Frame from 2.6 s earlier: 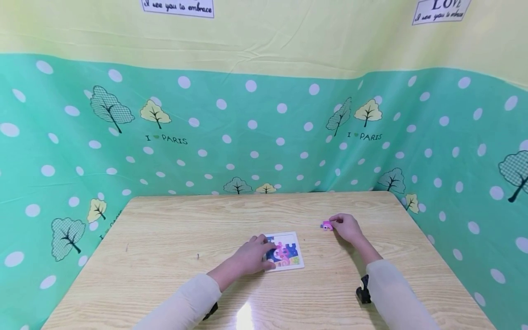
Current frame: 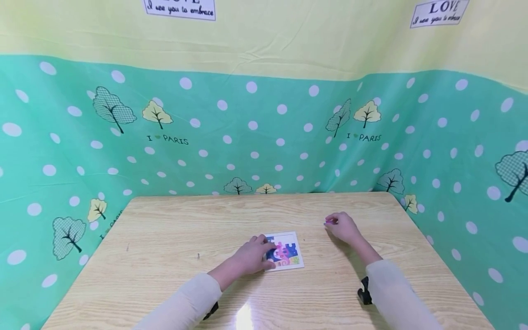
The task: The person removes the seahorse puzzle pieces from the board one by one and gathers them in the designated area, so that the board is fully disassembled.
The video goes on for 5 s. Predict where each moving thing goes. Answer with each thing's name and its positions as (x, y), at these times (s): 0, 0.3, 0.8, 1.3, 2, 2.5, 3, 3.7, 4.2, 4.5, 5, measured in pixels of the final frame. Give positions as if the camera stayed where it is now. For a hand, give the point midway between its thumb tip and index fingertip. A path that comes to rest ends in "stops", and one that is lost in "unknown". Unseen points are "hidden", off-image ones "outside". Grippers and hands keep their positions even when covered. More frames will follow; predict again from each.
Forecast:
right hand: (325, 224) (316, 226) (298, 230) (279, 239) (273, 242) stops

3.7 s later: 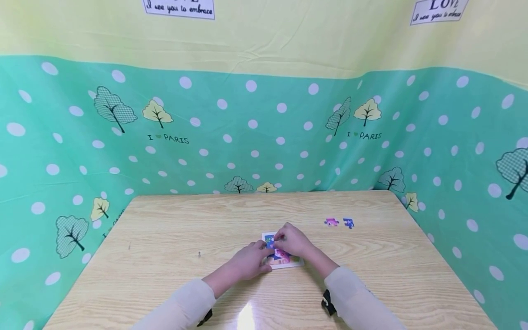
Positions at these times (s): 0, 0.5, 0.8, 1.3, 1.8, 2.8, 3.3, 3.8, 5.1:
green and blue corner puzzle piece: (270, 240) (269, 240) (269, 240) (270, 239) (270, 239) (271, 238) (276, 235) (284, 232) (298, 227)
right hand: (271, 245) (270, 246) (271, 245) (271, 243) (270, 241) (271, 239) (277, 237) (284, 235) (300, 228)

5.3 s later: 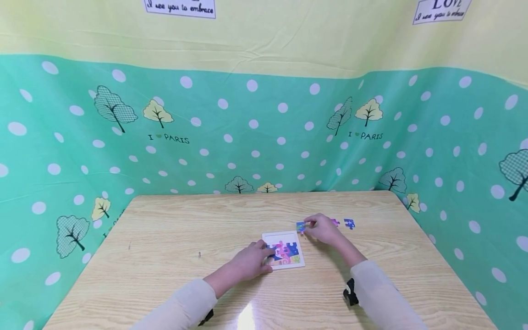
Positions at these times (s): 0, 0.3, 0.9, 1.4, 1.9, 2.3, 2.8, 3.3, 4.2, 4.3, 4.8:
green and blue corner puzzle piece: (301, 226) (305, 226) (311, 226) (315, 225) stops
right hand: (302, 228) (306, 228) (313, 228) (317, 227) stops

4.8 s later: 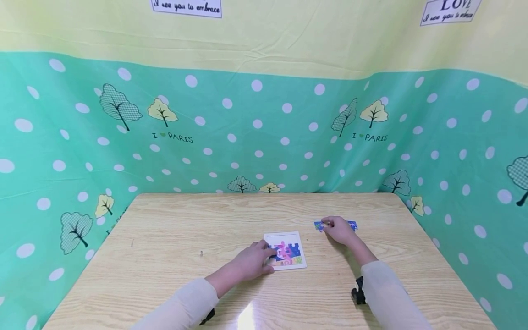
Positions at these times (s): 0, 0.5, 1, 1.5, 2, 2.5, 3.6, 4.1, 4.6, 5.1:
right hand: (321, 226) (321, 226) (318, 228) (313, 233) (307, 235) (300, 240) (292, 250) stops

